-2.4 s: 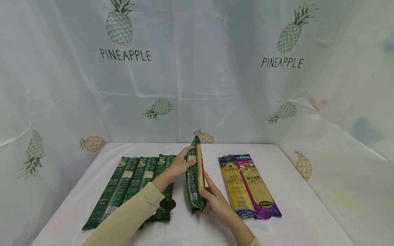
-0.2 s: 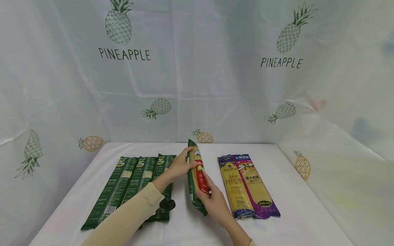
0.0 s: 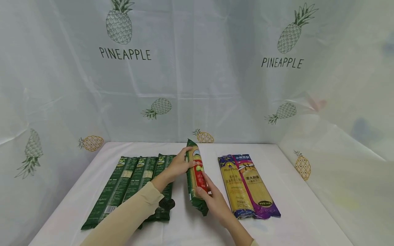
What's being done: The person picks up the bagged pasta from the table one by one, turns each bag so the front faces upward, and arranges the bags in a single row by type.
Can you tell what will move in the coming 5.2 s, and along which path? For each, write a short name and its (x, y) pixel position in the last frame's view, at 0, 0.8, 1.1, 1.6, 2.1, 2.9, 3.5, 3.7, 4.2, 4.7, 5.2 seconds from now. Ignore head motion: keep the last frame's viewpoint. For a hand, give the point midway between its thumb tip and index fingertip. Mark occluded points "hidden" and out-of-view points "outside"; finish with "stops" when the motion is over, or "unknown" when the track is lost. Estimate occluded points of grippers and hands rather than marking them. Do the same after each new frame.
green Olivoila spaghetti bag: (198, 176) (197, 178) (197, 178) (197, 178) (199, 180) (215, 186) stops
left hand: (194, 156) (193, 156) (194, 153) (193, 153) (194, 155) (209, 163) (210, 166) stops
right hand: (201, 181) (204, 183) (204, 183) (202, 183) (203, 185) (223, 193) (223, 194) stops

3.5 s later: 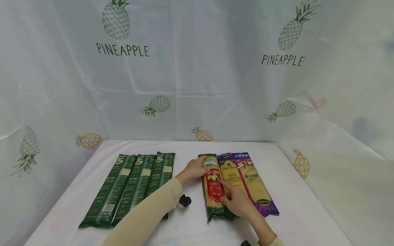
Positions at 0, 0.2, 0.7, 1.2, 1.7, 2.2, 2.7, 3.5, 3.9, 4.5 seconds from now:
left hand: (209, 164) (209, 165) (209, 166) (208, 165) (209, 166) (209, 167) (204, 165) (169, 156) (160, 159) (160, 162)
right hand: (221, 193) (221, 193) (221, 194) (221, 194) (222, 195) (222, 195) (221, 194) (190, 191) (174, 190) (163, 192)

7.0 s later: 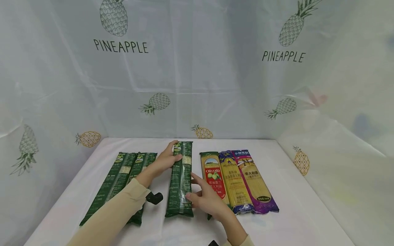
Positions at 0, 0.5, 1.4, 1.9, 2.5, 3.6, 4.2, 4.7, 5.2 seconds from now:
green Olivoila spaghetti bag: (181, 178) (189, 177) (190, 175) (190, 174) (192, 173) (193, 172) (191, 172) (193, 173) (194, 174)
left hand: (180, 149) (184, 146) (192, 149) (191, 148) (190, 146) (194, 149) (190, 147) stops
right hand: (188, 185) (198, 186) (198, 184) (197, 182) (201, 179) (199, 181) (200, 178) (199, 182) (200, 181)

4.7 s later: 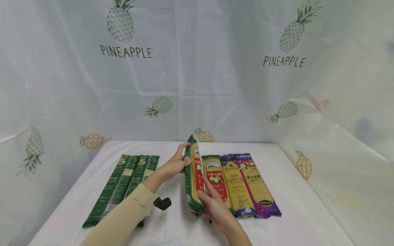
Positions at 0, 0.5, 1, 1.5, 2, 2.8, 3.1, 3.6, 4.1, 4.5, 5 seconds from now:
green Olivoila spaghetti bag: (195, 176) (196, 176) (195, 176) (194, 178) (193, 178) (193, 180) (192, 181) (192, 182) (193, 184) stops
left hand: (191, 152) (192, 152) (194, 153) (192, 155) (190, 153) (191, 154) (190, 153) (188, 154) (190, 156) (190, 158) (191, 163)
right hand: (202, 185) (202, 184) (200, 184) (198, 185) (202, 184) (199, 186) (196, 186) (196, 188) (199, 191) (200, 190) (199, 193)

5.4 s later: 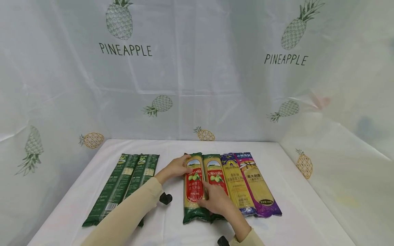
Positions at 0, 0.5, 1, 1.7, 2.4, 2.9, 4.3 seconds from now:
left hand: (192, 164) (192, 166) (193, 166) (192, 166) (180, 160) (144, 155) (145, 162)
right hand: (199, 194) (200, 197) (200, 196) (200, 195) (188, 196) (162, 198) (141, 199)

